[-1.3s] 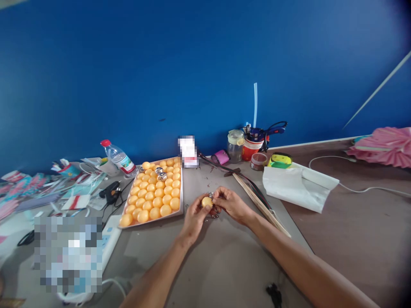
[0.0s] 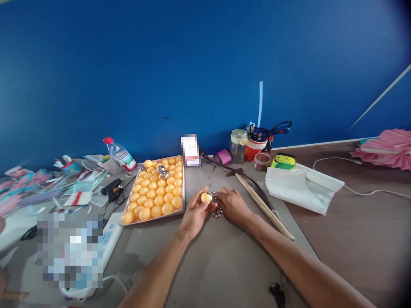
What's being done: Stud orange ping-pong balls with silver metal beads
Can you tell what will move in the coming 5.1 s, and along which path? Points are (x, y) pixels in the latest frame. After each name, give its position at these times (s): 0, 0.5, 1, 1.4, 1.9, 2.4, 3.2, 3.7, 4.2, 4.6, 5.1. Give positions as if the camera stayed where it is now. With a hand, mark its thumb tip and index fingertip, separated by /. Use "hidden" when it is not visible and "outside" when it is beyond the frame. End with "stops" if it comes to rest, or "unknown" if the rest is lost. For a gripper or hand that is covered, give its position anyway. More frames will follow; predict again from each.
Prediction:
right hand: (218, 201)/(215, 200) (218, 200)/(216, 198) (222, 198)/(217, 199) (219, 193)/(221, 194) (214, 198)/(217, 198) (217, 198)/(214, 199) (221, 195)/(218, 198) (217, 195)/(215, 195) (214, 199)/(214, 200) stops

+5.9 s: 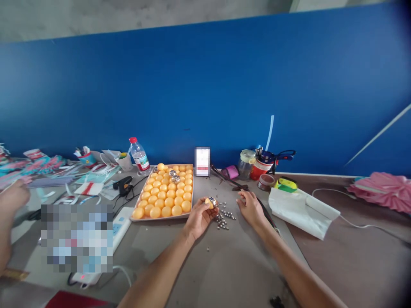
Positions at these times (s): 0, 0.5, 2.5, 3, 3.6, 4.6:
hammer with wooden handle: (262, 212) (256, 212) hidden (232, 227) stops
left hand: (211, 205)/(210, 202) (213, 209)/(208, 199) (215, 209)/(209, 200) (215, 210)/(209, 202) (214, 211)/(208, 200) (202, 196)/(210, 202)
right hand: (239, 200)/(238, 194) (255, 209)/(254, 208) unknown

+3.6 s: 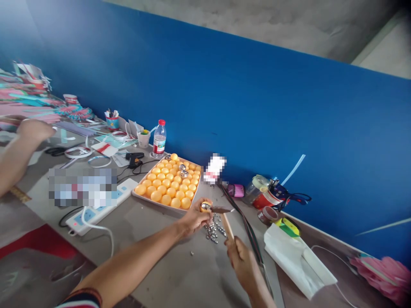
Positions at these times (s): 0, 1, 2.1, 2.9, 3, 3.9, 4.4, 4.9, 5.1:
hammer with wooden handle: (232, 239) (230, 238) (228, 238) (229, 238) (233, 237) (229, 238) (243, 235) (249, 239) (253, 253)
left hand: (214, 218)/(210, 205) (206, 199)/(211, 207) (210, 202)/(210, 206) (207, 200)/(208, 205) (206, 198)/(208, 207) (205, 201)/(208, 207) (209, 204)/(210, 206) (212, 212)/(212, 201) (214, 212)/(212, 204)
right hand: (229, 241)/(229, 251) (229, 241)/(228, 251) (226, 242)/(227, 254) (225, 241)/(227, 252) (227, 240)/(228, 252) (226, 240)/(226, 251) (237, 236)/(237, 240) (249, 235)/(250, 229) (235, 233)/(232, 226)

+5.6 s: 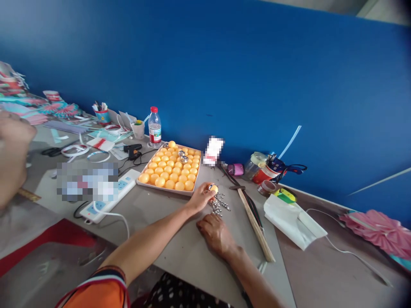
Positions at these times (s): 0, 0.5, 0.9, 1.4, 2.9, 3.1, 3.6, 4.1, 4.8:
orange ping-pong ball with silver studs: (213, 189) (215, 190) (218, 194) (222, 196) (224, 201) (224, 200) (222, 197) stops
silver metal bead: (210, 218) (220, 211) (231, 207) (230, 203) hidden hidden hidden hidden hidden
left hand: (218, 191)/(215, 186) (219, 195)/(217, 184) (223, 200)/(222, 188) (227, 206)/(223, 195) (226, 207)/(228, 198) (228, 206)/(227, 196) (226, 202)/(223, 193) (224, 199)/(221, 191) (225, 199)/(221, 193)
right hand: (201, 226)/(197, 227) (222, 214)/(219, 214) (231, 206)/(230, 208) (230, 206)/(231, 208) (228, 205)/(229, 208) (234, 203)/(234, 205) (221, 214)/(217, 211) (228, 207)/(224, 207) (237, 208)/(240, 206)

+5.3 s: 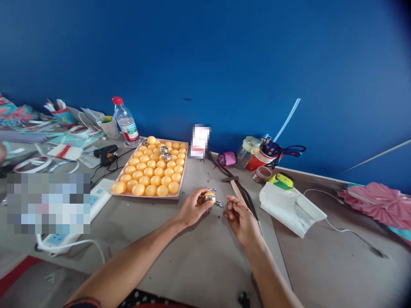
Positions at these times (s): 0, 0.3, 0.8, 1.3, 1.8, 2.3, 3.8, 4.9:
right hand: (232, 205)/(230, 197) (229, 202)/(226, 198) (227, 203)/(224, 199) (224, 206)/(225, 205) (221, 208)/(223, 209) (219, 209)/(221, 210) (218, 209)/(220, 214) (225, 207)/(220, 201)

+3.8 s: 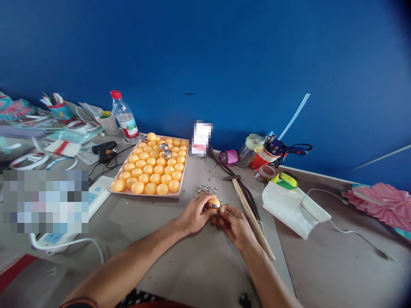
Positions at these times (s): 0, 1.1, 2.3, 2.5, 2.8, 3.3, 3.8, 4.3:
orange ping-pong ball with silver studs: (214, 204) (206, 194) (212, 197) (213, 198) (212, 199) (212, 201) (209, 194) (207, 191)
left hand: (217, 210)/(218, 199) (211, 199)/(209, 192) (218, 204)/(214, 194) (218, 206)/(214, 195) (218, 207)/(214, 197) (218, 209)/(216, 199) (213, 198)/(211, 192) (211, 193)/(209, 188)
right hand: (220, 209)/(222, 214) (227, 207)/(221, 200) (224, 204)/(223, 206) (221, 204)/(221, 206) (220, 204)/(220, 207) (218, 205)/(220, 208) (225, 208)/(220, 203) (227, 206)/(222, 206)

